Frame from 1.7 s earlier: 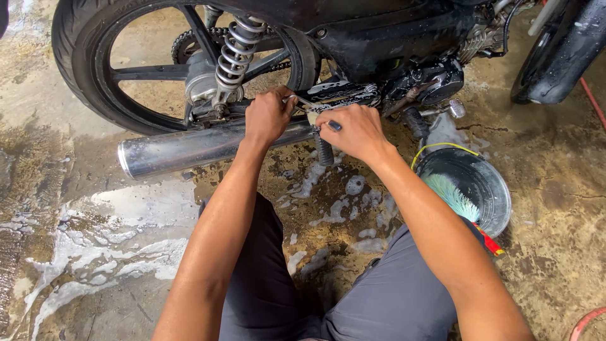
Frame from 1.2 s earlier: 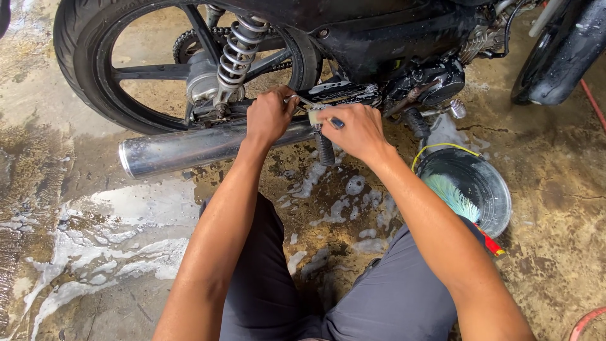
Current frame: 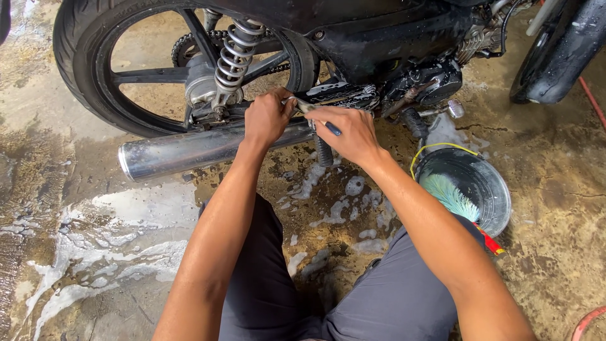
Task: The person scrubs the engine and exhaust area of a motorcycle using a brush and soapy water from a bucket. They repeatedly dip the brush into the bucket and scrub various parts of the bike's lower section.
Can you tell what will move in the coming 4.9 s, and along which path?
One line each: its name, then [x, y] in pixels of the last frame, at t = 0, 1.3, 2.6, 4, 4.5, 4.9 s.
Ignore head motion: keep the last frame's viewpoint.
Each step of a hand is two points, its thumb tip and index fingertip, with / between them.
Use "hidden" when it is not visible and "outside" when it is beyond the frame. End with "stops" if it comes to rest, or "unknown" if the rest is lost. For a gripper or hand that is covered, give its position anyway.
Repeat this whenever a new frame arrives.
left hand: [292, 103]/[291, 103] [291, 102]/[286, 101] [277, 90]/[277, 99] [285, 101]/[281, 102] stops
right hand: [318, 121]/[305, 121] [316, 124]/[307, 127] [311, 128]/[298, 130] [323, 130]/[315, 133] [326, 129]/[318, 133] [327, 123]/[317, 123]

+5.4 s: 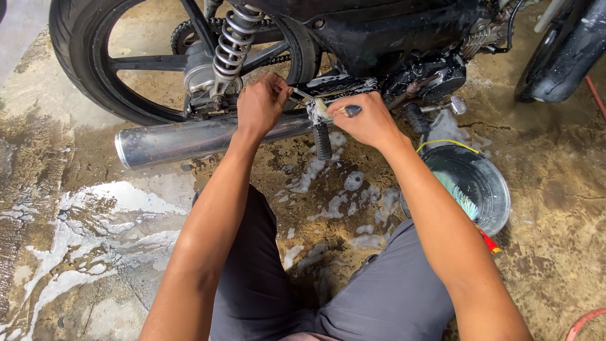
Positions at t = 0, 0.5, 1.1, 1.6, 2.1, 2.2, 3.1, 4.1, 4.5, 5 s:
small paintbrush with dark blue handle: [335, 111] [337, 110] [320, 118] [320, 120] [322, 115] [320, 114] [324, 112] [329, 113] [328, 110] [334, 111]
right hand: [337, 117]/[327, 113] [337, 116]/[328, 114] [320, 121]/[311, 119] [322, 122]/[314, 122] [324, 117]/[316, 117] [322, 115]/[312, 115] [327, 117]/[317, 116] [334, 116]/[324, 114] [333, 116]/[321, 114] [337, 118]/[328, 115]

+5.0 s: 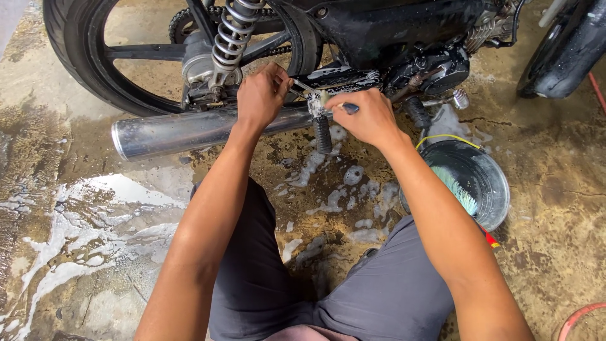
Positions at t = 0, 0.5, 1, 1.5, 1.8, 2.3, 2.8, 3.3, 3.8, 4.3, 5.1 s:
small paintbrush with dark blue handle: [336, 104] [332, 113] [324, 109] [327, 106] [327, 102] [325, 105] [324, 105] [323, 108] [322, 109] [322, 112] [325, 101]
right hand: [339, 111]/[330, 108] [334, 112]/[324, 111] [325, 110]/[316, 105] [326, 108]/[318, 104] [328, 103]/[318, 101] [326, 107]/[316, 103] [325, 106]/[314, 102] [324, 108]/[312, 104] [324, 109]/[313, 105] [325, 112]/[315, 110] [324, 100]/[314, 98]

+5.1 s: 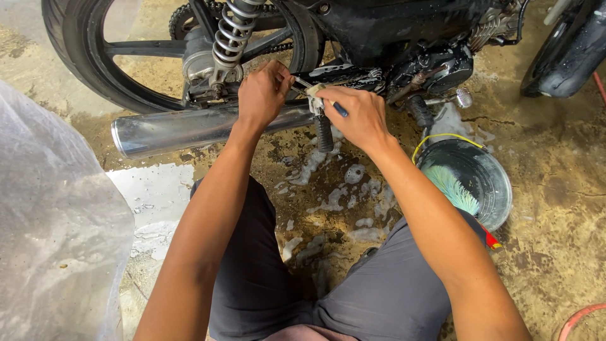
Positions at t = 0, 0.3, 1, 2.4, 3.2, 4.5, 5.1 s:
small paintbrush with dark blue handle: [328, 100] [315, 108] [319, 105] [324, 105] [325, 111] [323, 109] [327, 103]
right hand: [327, 100]/[316, 97] [317, 110]/[306, 108] [321, 111]/[309, 107] [326, 106]/[318, 103] [326, 111]/[317, 107] stops

